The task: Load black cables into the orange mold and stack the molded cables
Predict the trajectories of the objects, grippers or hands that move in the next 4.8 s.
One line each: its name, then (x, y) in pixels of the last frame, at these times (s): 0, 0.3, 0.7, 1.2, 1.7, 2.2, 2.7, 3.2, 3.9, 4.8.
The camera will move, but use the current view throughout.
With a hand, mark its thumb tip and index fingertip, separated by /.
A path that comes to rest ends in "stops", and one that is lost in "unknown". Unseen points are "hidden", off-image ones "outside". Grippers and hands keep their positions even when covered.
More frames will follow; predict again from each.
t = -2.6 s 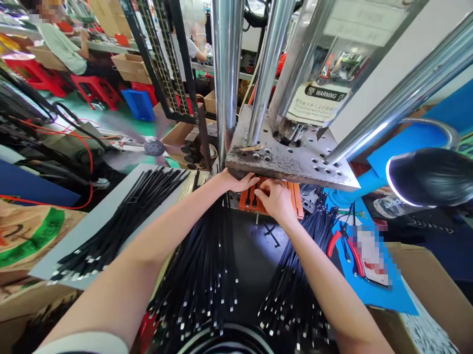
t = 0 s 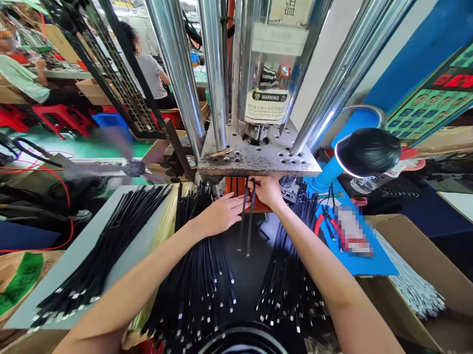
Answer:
flat black cable: (243, 214) (242, 200) stops
flat black cable: (251, 216) (246, 208) (251, 197) (251, 192) (253, 199) stops
flat black cable: hidden hidden hidden hidden hidden hidden (222, 210) (249, 230) (273, 184) (260, 201)
flat black cable: hidden hidden hidden hidden hidden hidden (257, 228) (258, 234) (282, 185) (266, 200)
left hand: (242, 217)/(251, 209) (251, 216)/(255, 196) (250, 176)/(250, 180) unknown
right hand: (249, 183)/(246, 189) (253, 182)/(250, 182) (248, 191)/(251, 194) (244, 198)/(253, 192) (269, 185)/(273, 189) (305, 219)/(310, 226) (259, 232)/(250, 234) (253, 221)/(253, 235) (262, 182)/(263, 192) (266, 184)/(267, 187)

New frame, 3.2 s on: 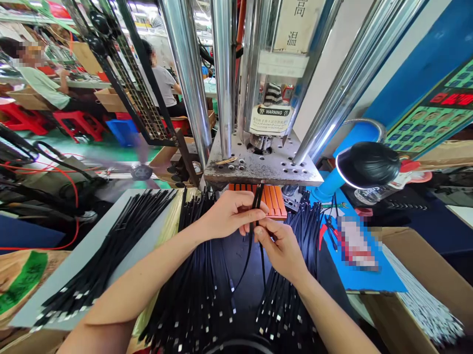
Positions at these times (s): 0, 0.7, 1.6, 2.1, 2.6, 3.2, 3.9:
flat black cable: (251, 236) (276, 191) (262, 208) stops
flat black cable: (260, 241) (285, 192) (268, 207) stops
flat black cable: hidden hidden hidden hidden hidden (268, 214) (295, 189)
flat black cable: hidden hidden hidden hidden (306, 214) (272, 237) (300, 188)
left hand: (268, 216)/(269, 218) (278, 204)/(275, 193) (268, 190)/(265, 186) (258, 189)/(257, 182) (203, 200)/(199, 200) (282, 207)/(276, 212) (336, 167)/(319, 162)
right hand: (256, 227)/(255, 241) (265, 189)/(266, 198) (268, 191)/(270, 194) (286, 203)/(291, 207) (303, 221)/(305, 222) (265, 223)/(262, 234) (277, 201)/(284, 211)

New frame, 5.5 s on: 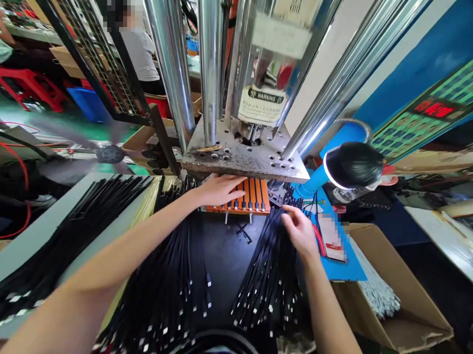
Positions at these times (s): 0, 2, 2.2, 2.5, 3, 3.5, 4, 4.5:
flat black cable: hidden hidden hidden hidden (297, 256) (242, 271) (235, 247) (200, 240)
flat black cable: hidden hidden hidden hidden hidden (179, 206) (230, 244) (196, 241)
right hand: (282, 215)/(280, 210) (301, 248)/(302, 245) (294, 248)/(299, 242) unknown

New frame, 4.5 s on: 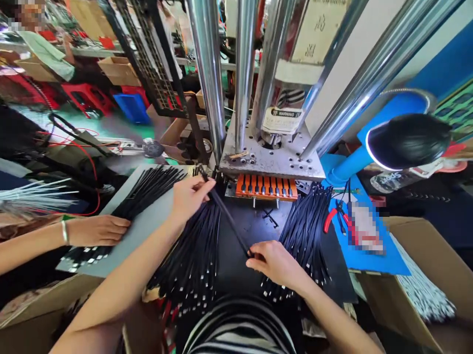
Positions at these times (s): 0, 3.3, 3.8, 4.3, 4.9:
flat black cable: (227, 218) (224, 229) stops
bunch of molded black cables: hidden hidden hidden (268, 178) (277, 207)
left hand: (214, 182)/(210, 190) (219, 183)/(218, 180) unknown
right hand: (248, 256)/(252, 261) (309, 210)/(304, 208) (275, 157)/(277, 152) (289, 147)/(288, 146) (306, 182)/(304, 183)

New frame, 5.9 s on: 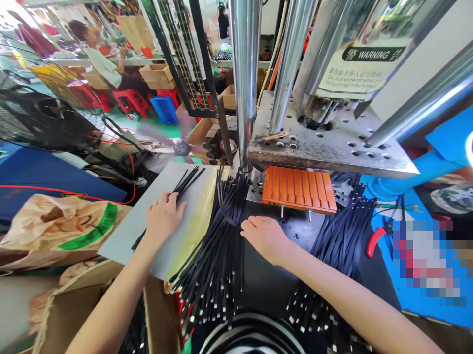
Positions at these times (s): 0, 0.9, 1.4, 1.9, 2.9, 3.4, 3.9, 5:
flat black cable: (258, 214) (287, 178) (285, 186) stops
flat black cable: (254, 217) (282, 177) (278, 185) stops
flat black cable: hidden hidden hidden hidden (268, 210) (318, 239) (304, 178) (278, 189)
flat black cable: hidden hidden hidden hidden hidden (339, 240) (313, 175) (286, 189)
left hand: (184, 201)/(180, 194) (270, 199)/(280, 194) (279, 175)/(282, 168) (269, 165)/(267, 160) (291, 201)/(293, 201) (360, 207)/(345, 213) (350, 155)/(326, 148) (299, 168)/(296, 166)

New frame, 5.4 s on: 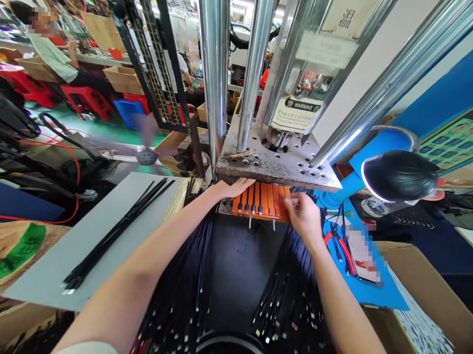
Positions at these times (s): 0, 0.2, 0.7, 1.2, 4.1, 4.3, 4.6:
flat black cable: hidden hidden hidden (256, 234) (268, 200) stops
flat black cable: hidden hidden hidden (308, 241) (274, 202) stops
left hand: (248, 183)/(248, 180) (221, 190)/(216, 188) (219, 192)/(213, 194) (286, 215)/(283, 220) unknown
right hand: (286, 200)/(289, 200) (307, 227)/(314, 237) (308, 230)/(310, 237) (308, 232)/(304, 232) (307, 229)/(317, 238) (309, 230)/(313, 237) (317, 227)/(318, 231)

